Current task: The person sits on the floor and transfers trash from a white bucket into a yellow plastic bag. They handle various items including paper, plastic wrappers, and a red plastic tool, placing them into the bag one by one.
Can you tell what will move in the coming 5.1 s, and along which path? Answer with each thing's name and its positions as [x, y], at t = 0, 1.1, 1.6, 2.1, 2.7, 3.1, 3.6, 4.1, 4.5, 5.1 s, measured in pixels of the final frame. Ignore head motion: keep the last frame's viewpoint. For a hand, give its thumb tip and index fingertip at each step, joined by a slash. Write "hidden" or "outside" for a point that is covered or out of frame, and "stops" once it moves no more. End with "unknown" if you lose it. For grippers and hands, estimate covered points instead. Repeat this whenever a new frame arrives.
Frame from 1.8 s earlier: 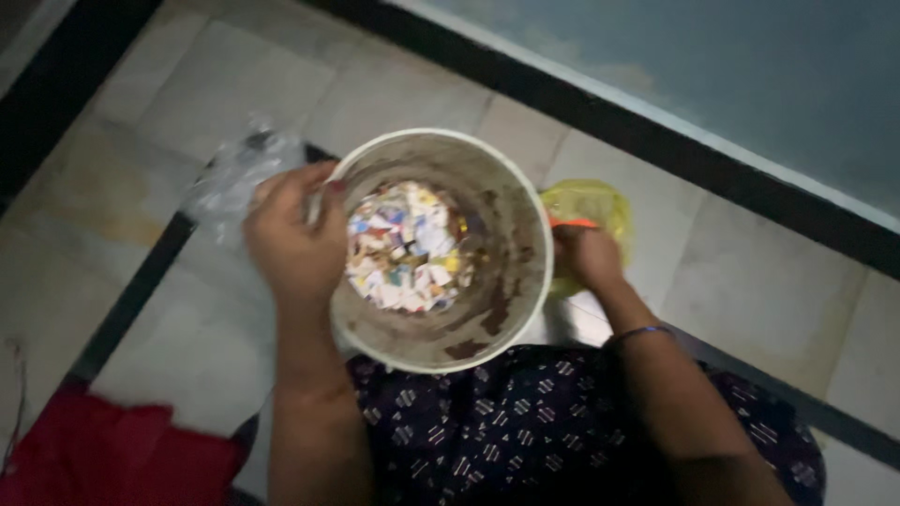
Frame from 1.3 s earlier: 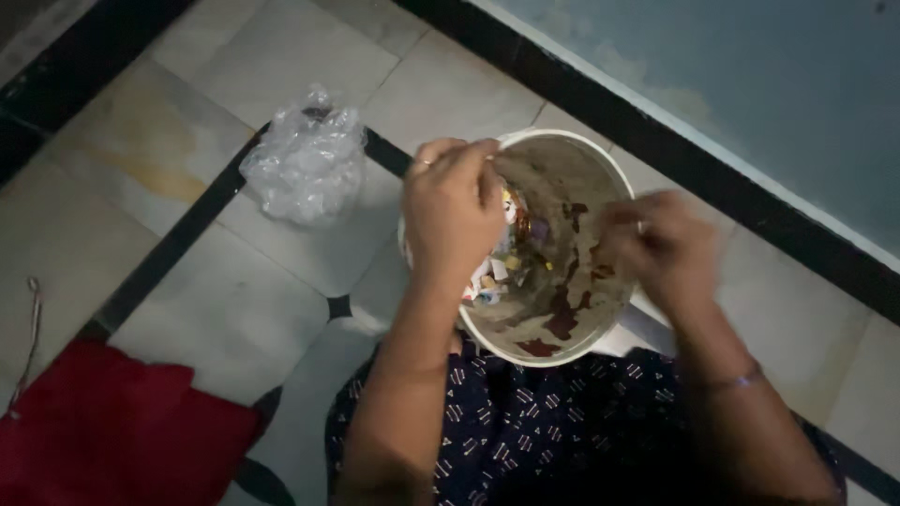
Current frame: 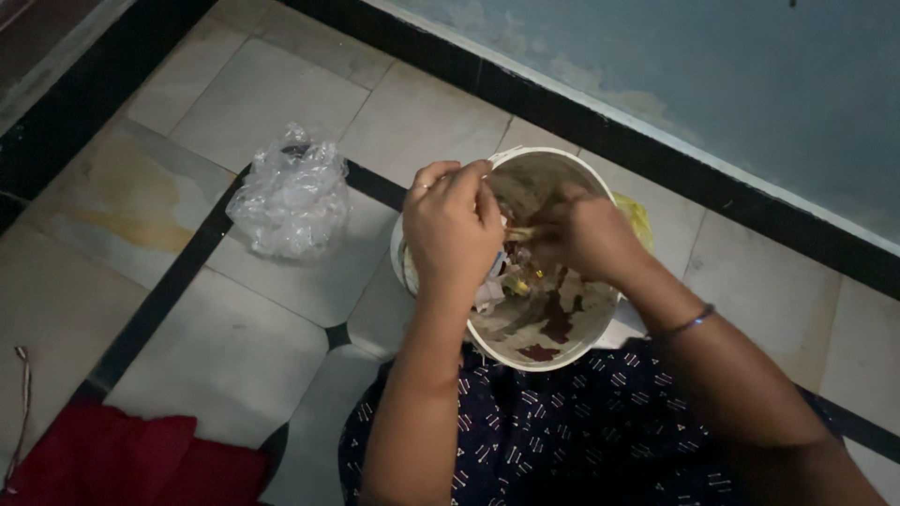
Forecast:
white bucket: [527, 257] [471, 248] [485, 248] [535, 266] [533, 267] [532, 260] [508, 252] [461, 243] [450, 240] [450, 238]
small brownish wrapper scrap: [519, 233] [599, 247] [596, 256] hidden hidden hidden hidden hidden hidden hidden
printed white and blue paper scrap: hidden hidden hidden hidden hidden [528, 232] [691, 229] [606, 256] stops
left hand: [484, 182]/[487, 166] [399, 186]/[392, 172] [411, 191]/[403, 174] [512, 192]/[516, 175] [511, 194]/[516, 176] [502, 187]/[506, 168] [453, 178]/[443, 165] [390, 189]/[381, 175] [374, 191]/[365, 180] [369, 191]/[362, 178]
right hand: [537, 254]/[531, 224] [610, 256]/[616, 240] [610, 263]/[609, 250] [581, 253]/[578, 233] [467, 227]/[469, 202] [536, 241]/[548, 235] [686, 241]/[689, 252] [613, 251]/[619, 257] [622, 247]/[622, 243] [624, 247]/[621, 236]

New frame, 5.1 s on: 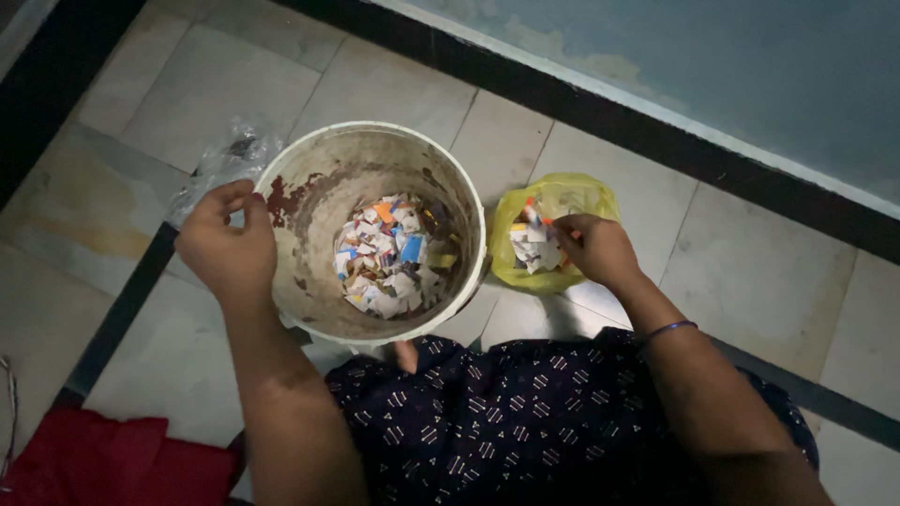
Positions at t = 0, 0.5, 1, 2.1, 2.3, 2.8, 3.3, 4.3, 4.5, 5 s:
red plastic tool: [532, 212] [532, 212] [574, 214] [564, 233] [564, 233] [571, 231] [535, 213] [548, 220] [547, 221] [559, 232]
left hand: [251, 196]/[242, 183] [577, 339]/[582, 322] [497, 307]/[507, 279] [515, 309]/[513, 270] [509, 302]/[517, 275] [506, 297]/[509, 267] [503, 304]/[512, 273] [500, 306]/[508, 273] [504, 301]/[513, 265] [498, 305]/[503, 273]
right hand: [557, 236]/[557, 224] [557, 259]/[531, 233] [558, 250]/[545, 220] [537, 282]/[510, 257] [541, 281]/[517, 258] [554, 269]/[543, 225] [562, 256]/[543, 225] [563, 258]/[560, 230] [571, 246]/[570, 238] [615, 219]/[604, 206]

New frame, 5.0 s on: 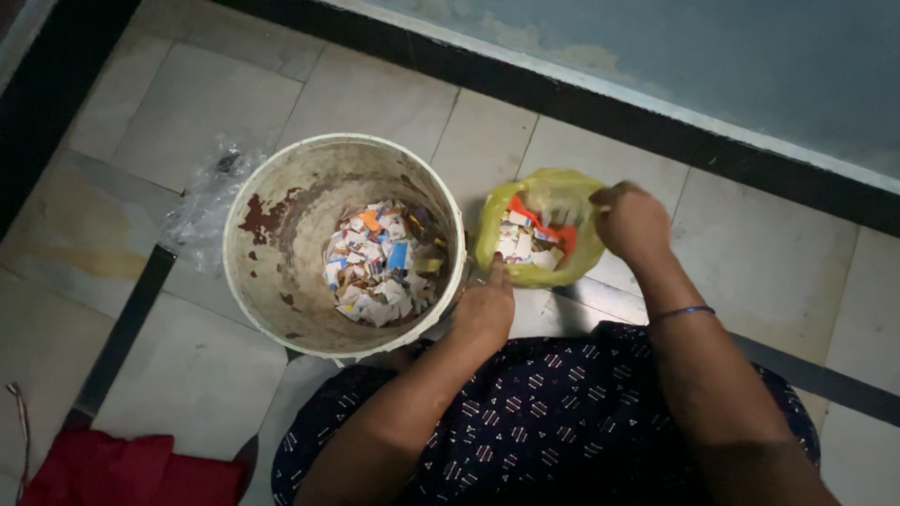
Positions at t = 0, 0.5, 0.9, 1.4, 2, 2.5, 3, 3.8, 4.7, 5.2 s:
white bucket: [346, 246] [346, 246] [346, 246] [392, 229] [453, 258] [469, 263] [488, 284] [479, 293] [435, 242] [384, 235]
yellow plastic bag: [543, 228] [549, 230] [557, 212] stops
white paper piece with red mark: hidden hidden hidden hidden hidden hidden hidden hidden [474, 234] [564, 161]
left hand: [491, 305]/[496, 273] [531, 325]/[535, 301] [457, 261]/[446, 265] [278, 209]/[251, 185] [353, 222]/[347, 191] [386, 243]/[376, 213] [428, 267]/[417, 233] [450, 277]/[440, 238] [356, 222]/[341, 193] [276, 230]/[265, 215]
right hand: [605, 213]/[593, 199] [589, 200]/[606, 207] [576, 216]/[579, 190] [559, 229]/[559, 202] [533, 244]/[539, 210] [544, 249]/[547, 206] [521, 297]/[504, 264] [482, 280]/[477, 259] [507, 242]/[505, 229] [590, 183]/[591, 177]

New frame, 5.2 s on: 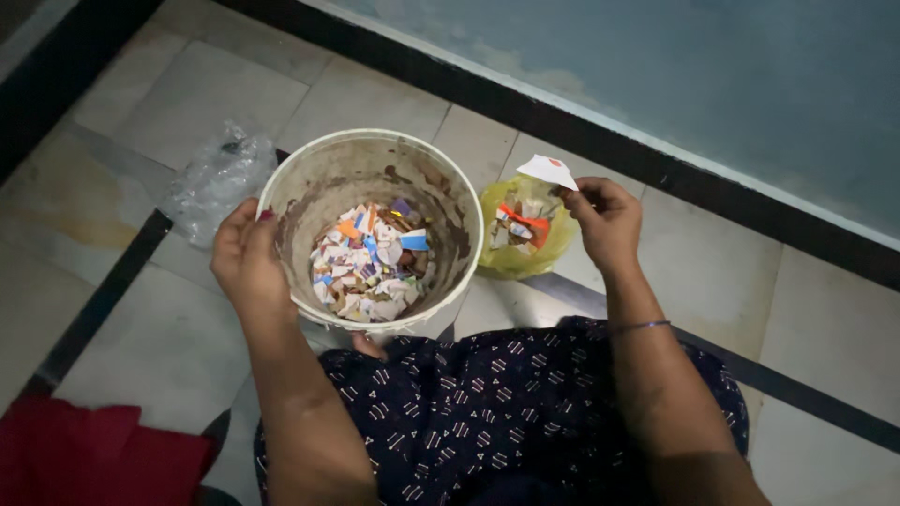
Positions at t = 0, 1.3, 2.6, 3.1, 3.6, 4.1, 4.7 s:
white bucket: [370, 232] [399, 243] [389, 255] [417, 249] [404, 239] [395, 233] [385, 229]
white paper piece with red mark: [547, 171] [514, 203] stops
orange scrap with gold ribbon: hidden hidden [431, 231] [476, 237] [552, 186] [636, 146] [743, 131]
left hand: [266, 218]/[255, 203] [323, 234]/[302, 187] [356, 230]/[345, 186] [352, 235]/[342, 188] [318, 234]/[304, 191] [305, 232]/[291, 188] [290, 231]/[274, 190]
right hand: [569, 193]/[570, 188] [536, 201]/[541, 187] [443, 241]/[450, 229] [481, 244]/[482, 234] [562, 186]/[558, 184] [643, 151]/[637, 149] [751, 142]/[733, 137]

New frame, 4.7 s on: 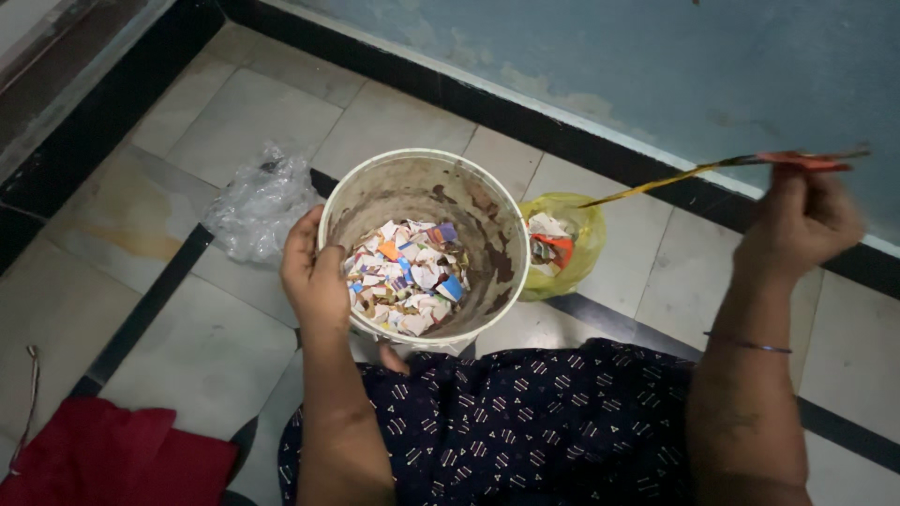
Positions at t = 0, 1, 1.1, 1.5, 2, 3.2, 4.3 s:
orange scrap with gold ribbon: [787, 160] [641, 180] [616, 189] [582, 257] [571, 215] [548, 245] [551, 249]
right hand: [797, 171]/[778, 166] [644, 187]/[646, 186] [617, 198]/[623, 194] [591, 263]/[596, 261] [575, 228]/[573, 227] [547, 248]/[543, 232] [559, 245]/[557, 234]

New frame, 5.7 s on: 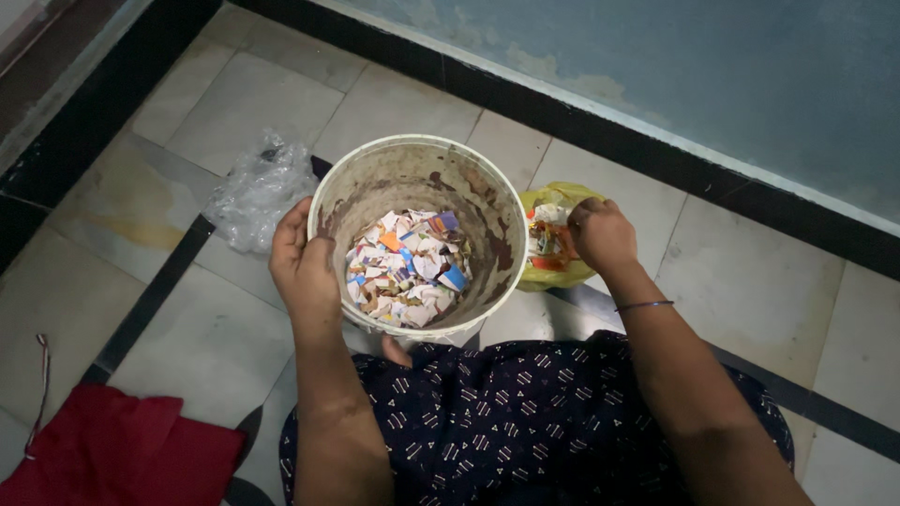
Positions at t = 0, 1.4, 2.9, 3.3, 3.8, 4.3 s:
right hand: [574, 224]/[573, 222] [570, 226]/[561, 209] [565, 242]/[573, 242] [573, 230]/[576, 210] [578, 222]/[577, 213] [558, 233]/[561, 226]

